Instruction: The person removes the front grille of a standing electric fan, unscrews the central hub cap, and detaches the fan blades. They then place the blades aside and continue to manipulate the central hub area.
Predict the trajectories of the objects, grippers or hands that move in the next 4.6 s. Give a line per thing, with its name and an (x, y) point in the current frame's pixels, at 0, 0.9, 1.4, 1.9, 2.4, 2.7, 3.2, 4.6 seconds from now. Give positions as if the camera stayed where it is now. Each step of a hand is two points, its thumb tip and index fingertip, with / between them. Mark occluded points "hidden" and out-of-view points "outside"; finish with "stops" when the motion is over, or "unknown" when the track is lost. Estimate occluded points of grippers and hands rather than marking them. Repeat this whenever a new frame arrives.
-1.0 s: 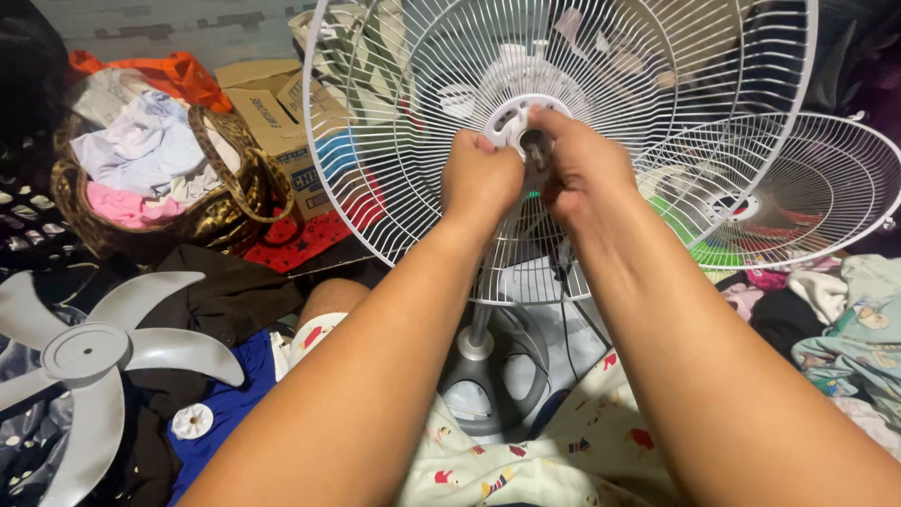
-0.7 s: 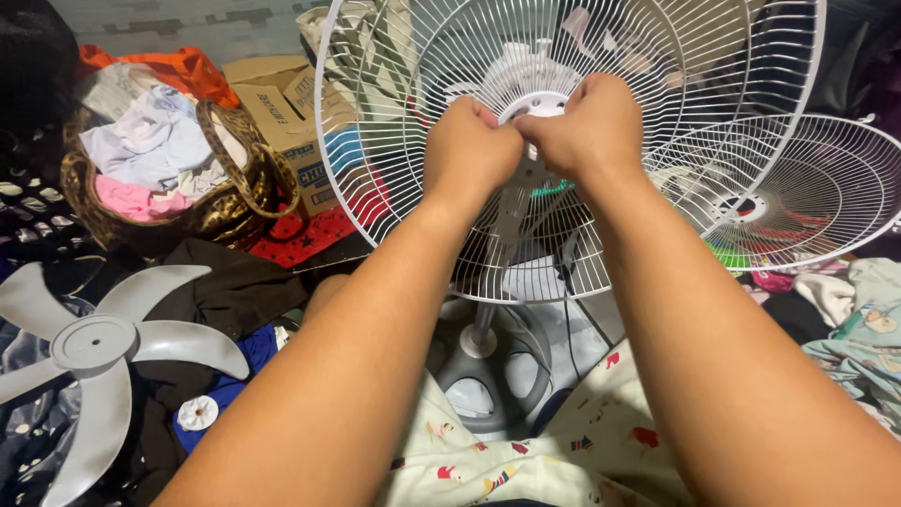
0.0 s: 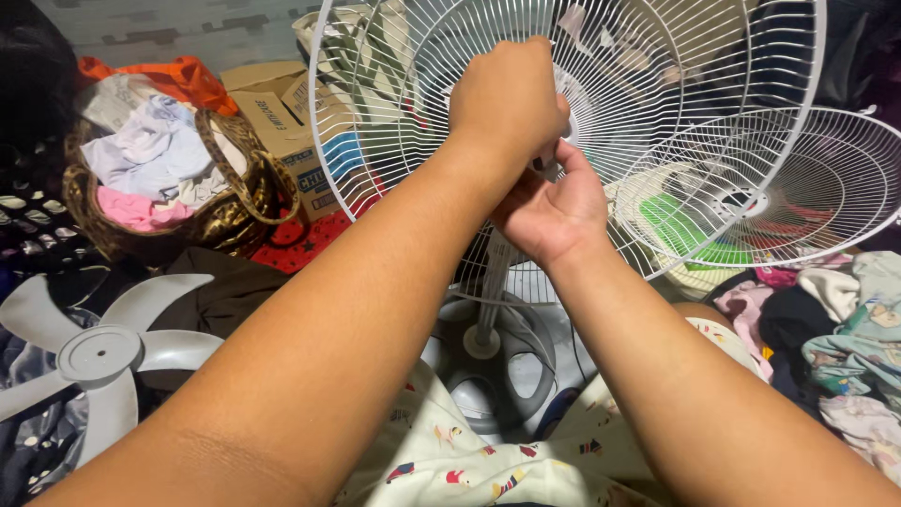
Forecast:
white plastic grille lock nut: (543, 146) (542, 134) (527, 128) (534, 132) (536, 131) (548, 144) hidden (530, 143)
left hand: (554, 108)/(532, 76) (511, 124)/(484, 141) (496, 106)/(471, 114) (511, 102)/(480, 95) (498, 124)/(489, 106) (551, 103)/(520, 89) (530, 102)/(508, 131) (502, 139)/(485, 132)
right hand: (556, 145)/(508, 136) (569, 131)/(550, 172) (563, 116)/(559, 142) (565, 124)/(522, 155) (569, 127)/(573, 142) (552, 145)/(527, 155) (550, 110)/(553, 148) (551, 121)/(537, 151)

